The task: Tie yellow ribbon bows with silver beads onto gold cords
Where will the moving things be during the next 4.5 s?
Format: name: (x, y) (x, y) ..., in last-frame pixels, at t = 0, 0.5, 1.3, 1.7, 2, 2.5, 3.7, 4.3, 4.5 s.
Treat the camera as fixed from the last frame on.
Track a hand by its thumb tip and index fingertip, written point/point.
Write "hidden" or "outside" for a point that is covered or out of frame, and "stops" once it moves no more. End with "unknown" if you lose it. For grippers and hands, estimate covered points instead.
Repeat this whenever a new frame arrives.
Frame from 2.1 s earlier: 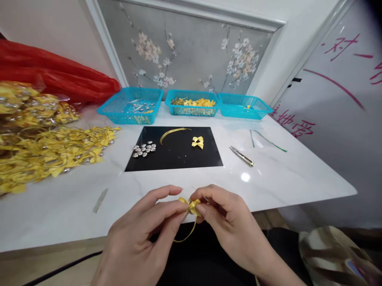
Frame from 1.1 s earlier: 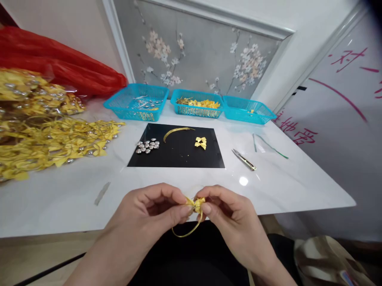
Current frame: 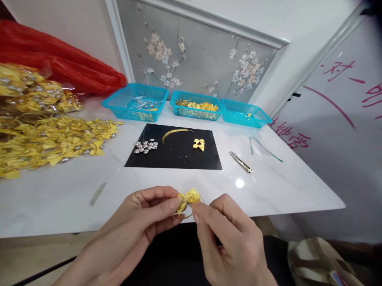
yellow ribbon bow with silver bead and gold loop: (189, 199) (190, 200) (189, 200) (188, 202) (188, 204) (190, 206) (178, 202) stops
sewing needle with yellow thread: (187, 216) (190, 217) (191, 212) (190, 211) (190, 212) (193, 211) (178, 208) (183, 215) (181, 212)
left hand: (187, 199)/(180, 198) (187, 201)/(181, 198) (190, 206)/(178, 197) (190, 206)/(181, 201) (191, 208)/(181, 204) (189, 208)/(181, 208) (178, 201)/(173, 206) (179, 201)/(172, 201) (180, 202)/(174, 203)
right hand: (204, 216)/(188, 206) (205, 213)/(189, 207) (202, 211)/(189, 215) (203, 209)/(190, 214) (201, 209)/(190, 216) (203, 210)/(191, 215) (192, 213)/(179, 214) (197, 210)/(181, 215) (192, 208)/(180, 210)

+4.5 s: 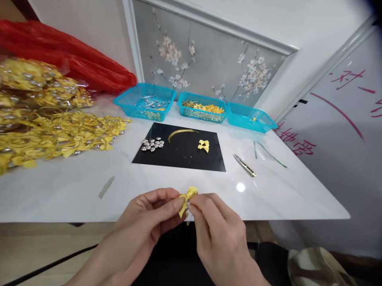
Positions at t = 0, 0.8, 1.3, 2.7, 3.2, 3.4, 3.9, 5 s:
left hand: (187, 199)/(181, 199) (187, 202)/(180, 197) (186, 203)/(182, 199) (189, 207)/(181, 201) (188, 204)/(182, 199) (187, 205)/(179, 200) (188, 203)/(179, 200) (189, 207)/(181, 205)
right hand: (198, 205)/(187, 206) (204, 212)/(185, 201) (200, 207)/(187, 204) (204, 209)/(186, 204) (205, 210)/(186, 202) (206, 211)/(186, 201) (203, 213)/(187, 203) (204, 207)/(191, 208)

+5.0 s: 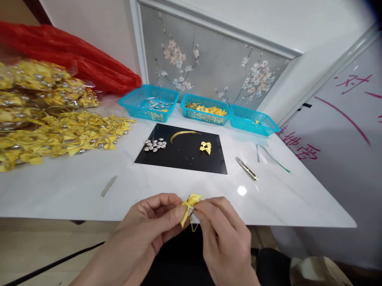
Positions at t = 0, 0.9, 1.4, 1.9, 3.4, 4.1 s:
yellow ribbon bow with silver bead and gold loop: (190, 205) (180, 194) (158, 179) (169, 198) (173, 187) (170, 203)
sewing needle with yellow thread: (193, 210) (187, 224) hidden hidden (174, 206) (163, 235)
left hand: (190, 209)/(181, 206) (178, 194)/(176, 197) (152, 185)/(151, 186) (166, 198)/(158, 202) (177, 195)/(158, 202) (152, 209)/(162, 219)
right hand: (205, 209)/(191, 210) (205, 221)/(189, 243) unknown

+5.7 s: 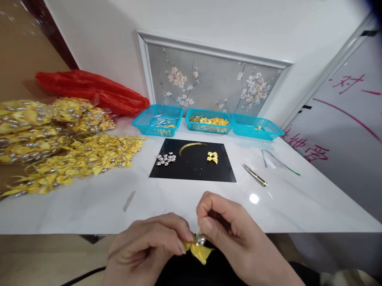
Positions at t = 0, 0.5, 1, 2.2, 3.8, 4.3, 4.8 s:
yellow ribbon bow with silver bead and gold loop: (198, 249) (190, 248) (183, 240) (190, 237) (197, 261) (193, 264) (185, 243)
sewing needle with yellow thread: (199, 230) (201, 242) (192, 238) (197, 230) (196, 245) (202, 253) hidden
left hand: (179, 234)/(185, 258) (164, 247)/(176, 253) unknown
right hand: (196, 218)/(205, 232) (205, 238)/(209, 257) (193, 246)/(192, 262) (199, 227)/(206, 246) (204, 235)/(197, 261) (203, 243)/(208, 261) (203, 236)/(203, 258)

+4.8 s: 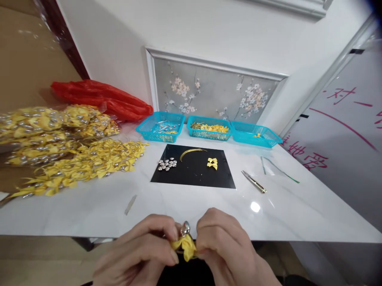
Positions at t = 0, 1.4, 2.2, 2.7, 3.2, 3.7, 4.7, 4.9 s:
yellow ribbon bow with silver bead and gold loop: (186, 243) (182, 210) (180, 209) (192, 219) (195, 212) (193, 225) (199, 220) (200, 221)
sewing needle with yellow thread: hidden (189, 225) (174, 254) (196, 231) (211, 218) (217, 216) (227, 213) (224, 211)
right hand: (203, 237)/(203, 258) (207, 235)/(198, 219) (179, 281)/outside (198, 219)/(200, 237) (224, 208)/(213, 212) unknown

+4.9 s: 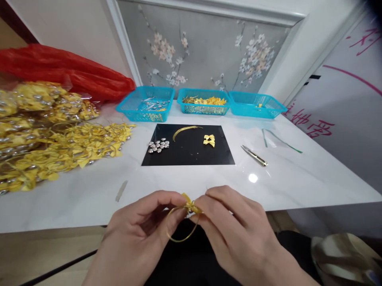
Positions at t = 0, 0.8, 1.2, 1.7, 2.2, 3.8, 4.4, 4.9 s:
yellow ribbon bow with silver bead and gold loop: (190, 207) (190, 210) (187, 208) (187, 205) (184, 209) hidden (173, 185) (163, 182)
sewing needle with yellow thread: (218, 194) (205, 189) (205, 188) (206, 186) (202, 190) hidden (204, 252) (193, 244)
left hand: (184, 209)/(186, 205) (182, 209)/(187, 220) (178, 214)/(184, 212) (175, 213)/(189, 222) (170, 211)/(184, 225) unknown
right hand: (204, 210)/(194, 215) (201, 203)/(194, 212) (201, 212)/(189, 207) (199, 204)/(189, 210) (211, 198)/(200, 214) (188, 213)/(166, 219) (223, 237)/(207, 215) unknown

